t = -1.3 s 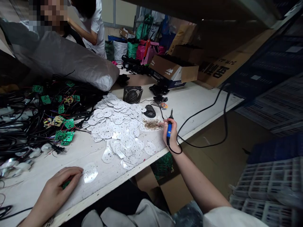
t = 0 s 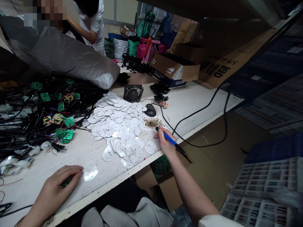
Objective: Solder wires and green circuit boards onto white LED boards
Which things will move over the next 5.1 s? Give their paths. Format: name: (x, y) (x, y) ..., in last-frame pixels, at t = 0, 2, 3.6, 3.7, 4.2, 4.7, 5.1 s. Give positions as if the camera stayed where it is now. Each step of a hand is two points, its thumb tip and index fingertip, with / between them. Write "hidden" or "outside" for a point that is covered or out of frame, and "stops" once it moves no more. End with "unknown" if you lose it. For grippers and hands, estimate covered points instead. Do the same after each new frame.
blue soldering iron: (169, 139) (140, 175) hidden (103, 189) (102, 188) (118, 188) (114, 189)
left hand: (81, 176)/(82, 173) (80, 172)/(83, 170) (78, 180)/(79, 181) (75, 180)/(78, 182) (77, 174)/(82, 175) (77, 176)/(80, 177) (77, 175)/(80, 178)
right hand: (160, 129)/(158, 127) (120, 165)/(117, 160) unknown

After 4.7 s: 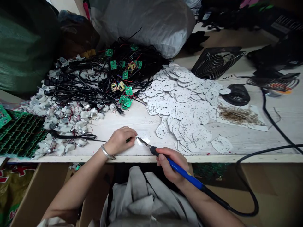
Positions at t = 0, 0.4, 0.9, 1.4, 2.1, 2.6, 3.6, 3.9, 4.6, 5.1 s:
blue soldering iron: (178, 168) (174, 166) (173, 166) (181, 170) (158, 162) (158, 161) (159, 163) (173, 165) (183, 170) (181, 168)
left hand: (133, 138)/(136, 140) (133, 138)/(136, 141) (133, 138)/(135, 141) (133, 138)/(135, 141) (119, 134)/(120, 133) (95, 122)/(96, 126) (137, 139)/(138, 141) stops
right hand: (160, 154)/(157, 151) (157, 154)/(153, 151) (158, 154)/(153, 152) (165, 155)/(161, 151) (149, 151)/(146, 143) (150, 150)/(146, 143) (150, 150)/(146, 143) (159, 152)/(157, 146) (165, 156)/(160, 154) (163, 154)/(158, 153)

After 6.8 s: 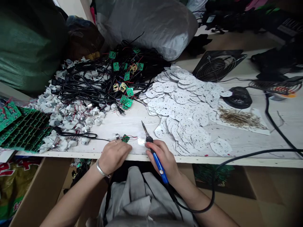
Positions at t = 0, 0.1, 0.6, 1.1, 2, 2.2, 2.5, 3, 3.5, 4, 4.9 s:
blue soldering iron: (158, 162) (157, 162) (158, 162) (158, 161) (179, 165) (178, 164) (180, 166) (183, 166) (173, 163) (210, 149) (205, 143)
green circuit board with black cord: (125, 138) (126, 137) hidden hidden hidden hidden hidden hidden hidden hidden (119, 151)
left hand: (129, 148)/(132, 148) (130, 143)/(132, 142) (137, 137)/(138, 139) (136, 137)/(137, 140) (136, 137)/(137, 139) (136, 137)/(137, 140) (136, 137)/(137, 140) (136, 137)/(137, 140) (136, 137)/(137, 140) (136, 138)/(138, 140) (120, 151)/(123, 141)
right hand: (149, 150)/(146, 144) (149, 150)/(146, 144) (149, 150)/(147, 143) (149, 149)/(146, 143) (162, 151)/(157, 150) (162, 150)/(157, 150) (163, 151)/(158, 150) (166, 151)/(160, 149) (161, 149)/(159, 143) (196, 135)/(201, 129) (192, 131)/(201, 123)

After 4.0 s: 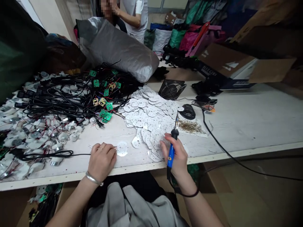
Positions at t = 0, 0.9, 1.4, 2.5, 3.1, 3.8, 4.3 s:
blue soldering iron: (171, 153) (169, 149) (129, 169) (126, 173) (127, 171) (128, 166) (124, 167)
round white LED board: (122, 149) (122, 149) (119, 158) (119, 155) (119, 156) (117, 155) hidden
green circuit board with black cord: hidden (96, 166) (100, 161) (100, 161) hidden hidden hidden
left hand: (114, 151)/(116, 152) (97, 166)/(100, 155) (101, 122)/(100, 116) (102, 143)/(105, 142) (113, 152)/(114, 154) (112, 153)/(114, 153) (111, 153)/(115, 153)
right hand: (162, 142)/(164, 137) (160, 139)/(165, 133) (125, 159)/(122, 153) (121, 160)/(119, 156) (121, 159)/(120, 156) (119, 153)/(119, 152) (116, 152)/(114, 152)

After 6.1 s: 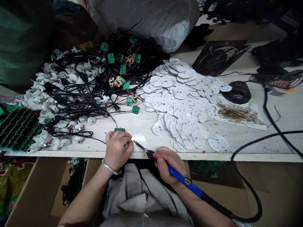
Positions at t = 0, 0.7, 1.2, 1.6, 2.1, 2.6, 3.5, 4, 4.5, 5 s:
blue soldering iron: (176, 174) (176, 173) (175, 173) (182, 173) (155, 165) (155, 166) (178, 170) (178, 169) (180, 171) (182, 171)
right hand: (160, 157)/(154, 157) (159, 156)/(153, 156) (159, 157)/(154, 157) (166, 154)/(162, 150) (146, 151)/(144, 145) (145, 152)/(143, 146) (160, 154)/(156, 156) (160, 153)/(155, 155) (161, 153)/(157, 155) (167, 156)/(162, 152)

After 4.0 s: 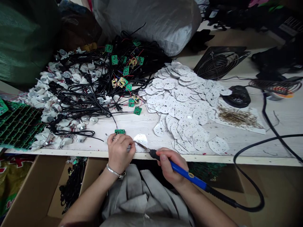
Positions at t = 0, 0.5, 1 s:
right hand: (161, 153)/(157, 155) (163, 154)/(158, 155) (168, 157)/(163, 152)

